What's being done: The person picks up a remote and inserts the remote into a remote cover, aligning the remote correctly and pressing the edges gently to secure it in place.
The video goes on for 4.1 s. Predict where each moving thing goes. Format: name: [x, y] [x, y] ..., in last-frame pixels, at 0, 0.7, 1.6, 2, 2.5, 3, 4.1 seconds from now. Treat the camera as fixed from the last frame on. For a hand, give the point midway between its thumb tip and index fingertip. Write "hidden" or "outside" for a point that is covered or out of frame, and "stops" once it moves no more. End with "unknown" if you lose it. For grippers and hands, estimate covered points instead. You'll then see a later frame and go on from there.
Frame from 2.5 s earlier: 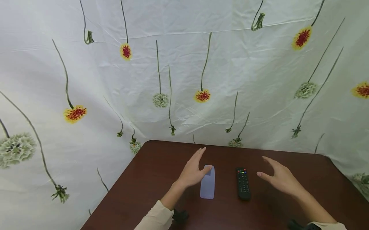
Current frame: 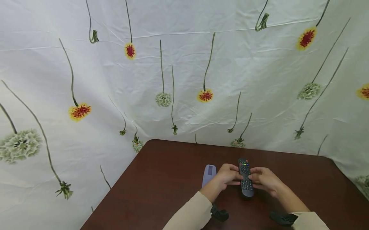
black remote control: [246, 177] [238, 167] [227, 162] [226, 159] [225, 157] [225, 155] [226, 152]
left hand: [234, 174] [228, 164] [217, 159] [215, 157] [215, 154] stops
right hand: [241, 174] [234, 164] [223, 159] [221, 156] [221, 155] stops

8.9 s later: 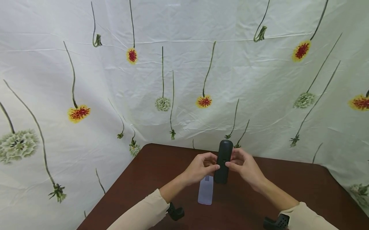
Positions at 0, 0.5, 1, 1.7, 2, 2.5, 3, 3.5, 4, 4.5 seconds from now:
black remote control: [223, 162] [222, 162] [220, 161] [216, 158] [215, 158] [217, 157] [218, 158] [217, 162] stops
left hand: [213, 164] [212, 164] [209, 163] [205, 158] [198, 153] [198, 158] [196, 163] [197, 168] stops
right hand: [219, 157] [217, 158] [215, 158] [211, 154] [211, 153] [213, 154] [213, 155] [213, 159] stops

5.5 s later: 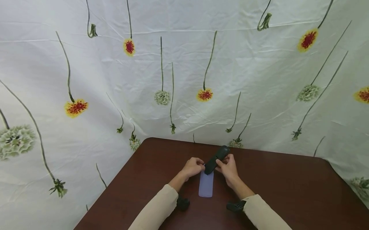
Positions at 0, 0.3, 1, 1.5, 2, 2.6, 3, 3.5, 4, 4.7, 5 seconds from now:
black remote control: [216, 160] [216, 161] [217, 162] [219, 161] [222, 158] [230, 153] [235, 147] [238, 145] [233, 139] [230, 136] [232, 138]
translucent lavender remote cover: [206, 181] [206, 181] [206, 181] [208, 180] [209, 177] [216, 172] [215, 166] [221, 165] stops
left hand: [197, 166] [197, 166] [197, 167] [201, 164] [200, 162] [207, 158] [209, 153] [213, 153] [210, 150] stops
right hand: [212, 158] [211, 158] [212, 159] [216, 158] [218, 155] [226, 151] [231, 145] [234, 143] [223, 147] [216, 156] [217, 158]

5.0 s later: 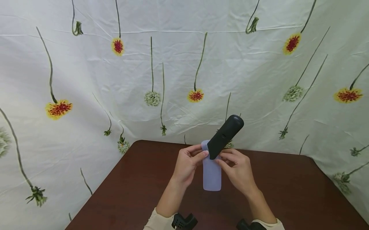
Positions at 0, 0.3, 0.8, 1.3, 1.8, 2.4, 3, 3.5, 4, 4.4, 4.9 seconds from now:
right hand: [209, 158] [209, 158] [213, 154] [211, 153] [212, 153] [210, 154] [211, 155] [214, 151] [215, 150] [215, 149] [214, 147]

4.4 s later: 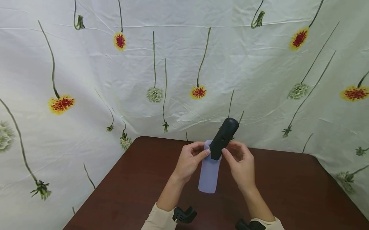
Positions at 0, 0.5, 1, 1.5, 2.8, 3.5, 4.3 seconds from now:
black remote control: [223, 140] [222, 141] [223, 143] [223, 144] [222, 156] [219, 161] [214, 164]
translucent lavender remote cover: [210, 167] [212, 170] [213, 169] [214, 165] [213, 150] [215, 150] [216, 146]
right hand: [218, 146] [216, 145] [214, 147] [213, 149] [213, 155] [215, 153] [211, 156]

